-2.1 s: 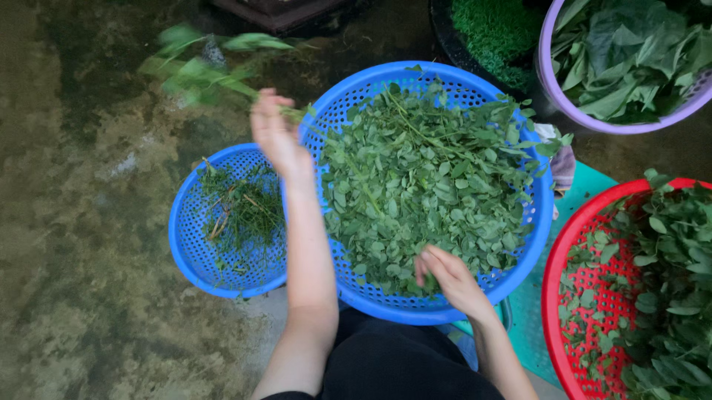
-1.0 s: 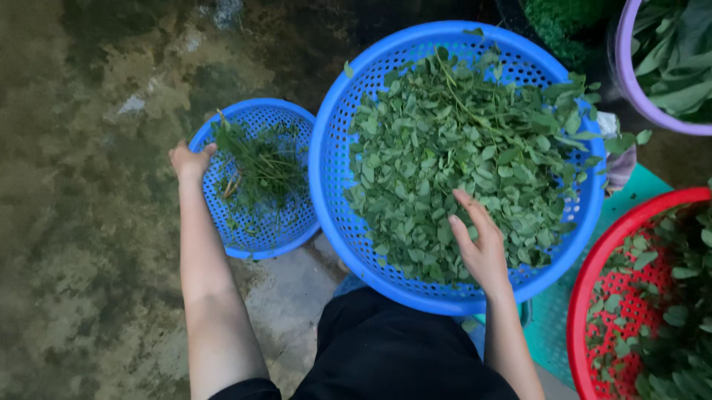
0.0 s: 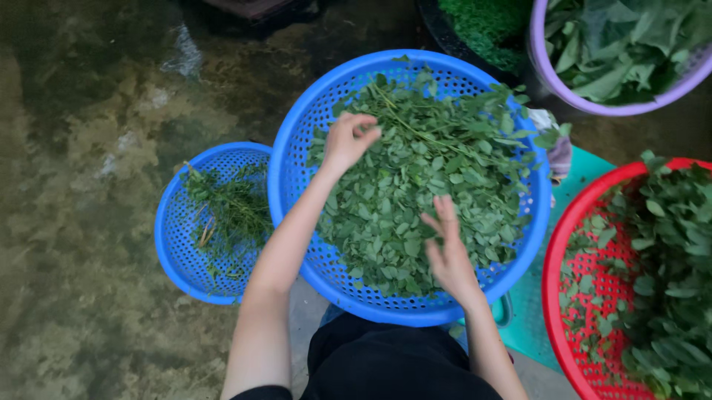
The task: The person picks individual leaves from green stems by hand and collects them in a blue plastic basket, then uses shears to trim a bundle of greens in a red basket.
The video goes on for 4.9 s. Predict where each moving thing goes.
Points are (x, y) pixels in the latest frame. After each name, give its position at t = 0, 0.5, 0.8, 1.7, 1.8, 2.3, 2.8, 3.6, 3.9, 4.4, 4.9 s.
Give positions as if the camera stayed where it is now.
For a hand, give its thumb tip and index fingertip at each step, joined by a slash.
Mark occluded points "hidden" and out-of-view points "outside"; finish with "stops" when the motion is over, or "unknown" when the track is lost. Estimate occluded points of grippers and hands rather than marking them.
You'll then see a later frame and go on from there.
long green stem with one large leaf: (421, 133) (433, 124) (440, 132) (400, 142) (384, 137) (357, 116) (374, 131) (363, 138) (346, 128) (294, 121) (316, 140)
left hand: (378, 138)/(374, 128) (403, 79)/(403, 75) (427, 69)/(424, 66) (383, 84)/(387, 83) (355, 73)/(356, 73) (306, 52)/(311, 52) (349, 93)/(350, 91) (321, 84)/(324, 81) (298, 89)/(299, 86) (232, 90)/(233, 89) (263, 102)/(267, 101)
right hand: (428, 242)/(445, 197) (468, 242)/(463, 229) (474, 205)/(492, 164) (419, 165)/(422, 167) (423, 170)/(429, 173) (515, 205)/(503, 195) (433, 169)/(403, 164) (455, 198)/(444, 172) (480, 199)/(471, 180) (505, 198)/(508, 194) (417, 180)/(419, 166)

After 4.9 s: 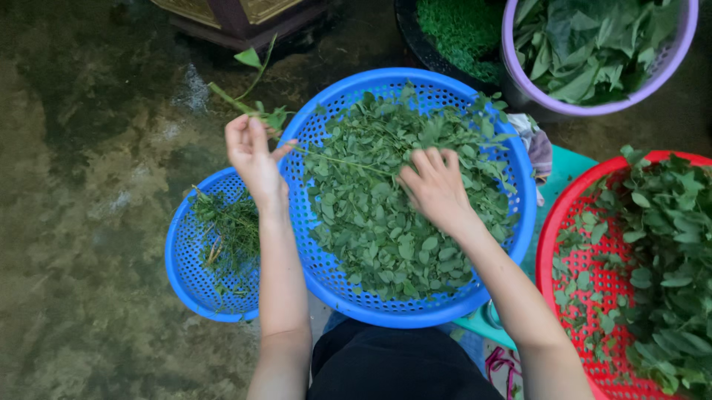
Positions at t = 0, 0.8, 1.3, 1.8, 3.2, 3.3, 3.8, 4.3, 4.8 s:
long green stem with one large leaf: (303, 151) (230, 130) (361, 149) (337, 164) (154, 160) (163, 170) hidden hidden hidden
left hand: (253, 120)/(256, 119) (190, 110)/(189, 109) (352, 134)/(356, 128) (341, 114)/(342, 116) (169, 154)/(168, 156) (179, 171)/(174, 168) (229, 191)/(215, 179) (437, 260)/(445, 247) (467, 282)/(472, 276)
right hand: (403, 184)/(403, 171) (469, 210)/(473, 215) (429, 187)/(419, 198) (424, 187)/(421, 206) (397, 220)/(405, 209) (388, 224)/(398, 201) (443, 195)/(447, 205) (486, 215)/(489, 206) (470, 225)/(474, 213)

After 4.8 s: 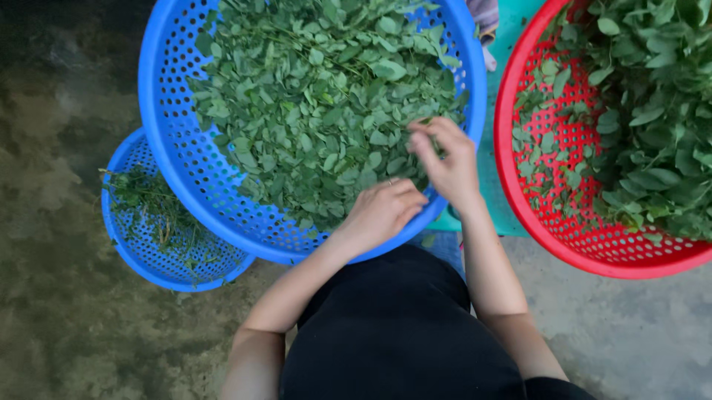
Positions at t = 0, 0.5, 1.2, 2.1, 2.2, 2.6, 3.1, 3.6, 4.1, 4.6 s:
bushy bunch of leafy stems: hidden (332, 77) (317, 48) (211, 86) (226, 96) (307, 102) (304, 106) (300, 104) (310, 130) (326, 128)
left hand: (419, 208)/(424, 201) (286, 84)/(284, 76) (293, 46)/(293, 48) (178, 83)/(186, 88) (196, 87)/(203, 90) (302, 85)/(297, 87) (298, 90)/(299, 88) (264, 70)/(273, 70) (298, 117)/(305, 122) (315, 132)/(319, 117)
right hand: (407, 145)/(408, 130) (409, 149)/(405, 166) (389, 137)/(390, 130) (351, 72)/(336, 54) (353, 71)/(341, 55) (322, 129)/(316, 110) (314, 128)/(326, 125) (356, 164)/(372, 165) (391, 90)/(387, 104) (343, 119)/(338, 85)

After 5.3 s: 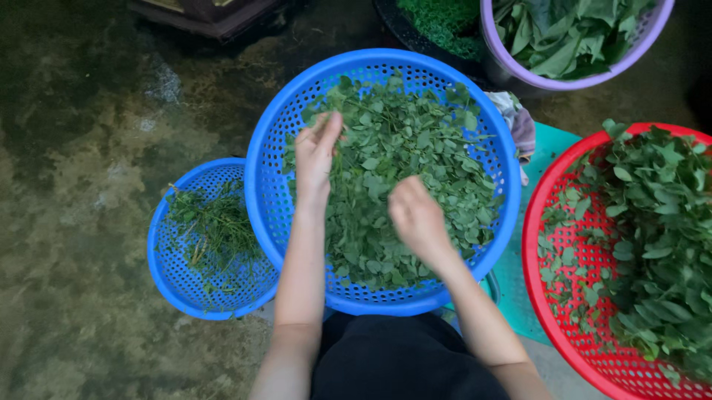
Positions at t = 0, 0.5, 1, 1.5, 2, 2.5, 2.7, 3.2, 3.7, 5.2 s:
bushy bunch of leafy stems: (350, 178) (387, 173) (356, 197) (349, 203) (355, 170) (351, 187) (361, 193) (328, 169) (341, 181) (323, 179)
left hand: (337, 116)/(341, 118) (392, 165)/(392, 157) (344, 140)/(354, 141) (321, 124)/(330, 124) (343, 117)/(349, 120) (312, 110)/(315, 113) (334, 113)/(337, 116) (254, 107)/(265, 111) (292, 108)/(298, 109) (254, 114)/(266, 120)
right hand: (395, 200)/(398, 196) (393, 176)/(389, 182) (412, 161)/(405, 168) (388, 179)/(391, 188) (359, 175)/(364, 155) (408, 171)/(414, 144) (370, 216)/(362, 172) (399, 207)/(402, 205) (381, 208)/(387, 178) (385, 231)/(394, 230)

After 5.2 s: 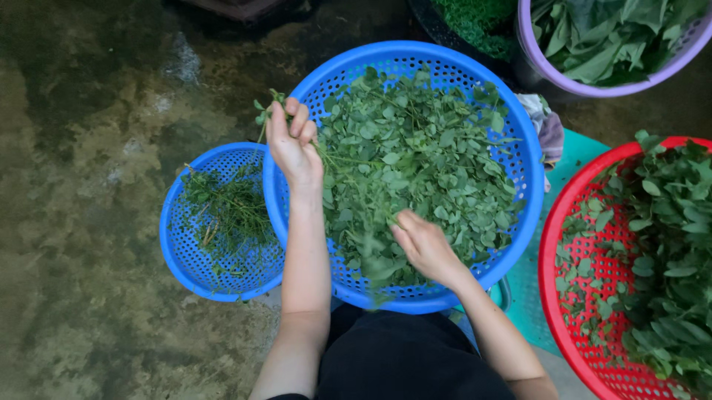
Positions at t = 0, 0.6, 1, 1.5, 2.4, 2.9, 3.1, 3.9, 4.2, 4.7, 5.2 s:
bushy bunch of leafy stems: (337, 172) (319, 155) (336, 158) (325, 150) (255, 134) (112, 143) (154, 174) hidden hidden hidden hidden
thin green leafy sprig: hidden hidden hidden hidden hidden hidden hidden hidden hidden (429, 125) (416, 146)
left hand: (272, 102)/(283, 109) (249, 88)/(260, 94) (277, 98)/(281, 102) (254, 100)/(264, 109) (179, 99)/(195, 101) (109, 128)/(100, 129) (162, 154)/(142, 150) (234, 153)/(221, 137) (388, 119)/(388, 109) (436, 109)/(434, 110) (411, 121)/(404, 121)
right hand: (396, 229)/(405, 229) (441, 238)/(441, 246) (414, 178)/(400, 168) (433, 201)/(423, 204) (415, 234)/(426, 251) (428, 199)/(424, 184) (428, 201)/(425, 187) (401, 245)/(392, 204) (425, 237)/(416, 207) (445, 244)/(440, 234) (487, 168)/(485, 159)

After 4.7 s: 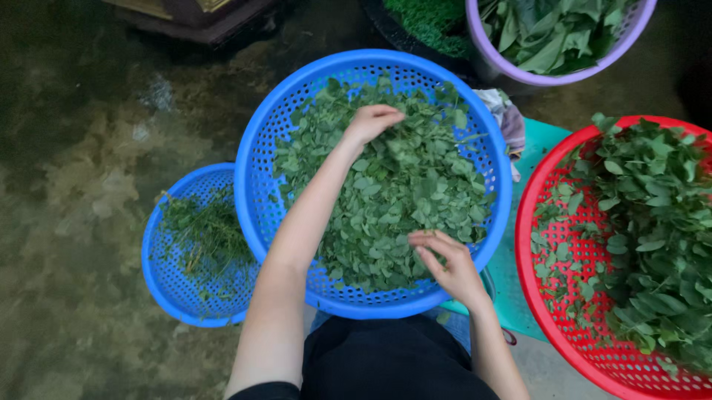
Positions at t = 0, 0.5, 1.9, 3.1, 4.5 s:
thin green leafy sprig: (395, 133) (375, 159) (346, 182) (353, 201) (217, 163)
left hand: (400, 117)/(398, 118) (367, 136)/(361, 136) (311, 151)/(314, 149) (311, 154)/(314, 156) (183, 160)/(191, 160)
right hand: (418, 251)/(412, 242) (445, 175)/(441, 166) (366, 194)/(362, 194) (362, 219)/(364, 233) (394, 209)/(390, 185)

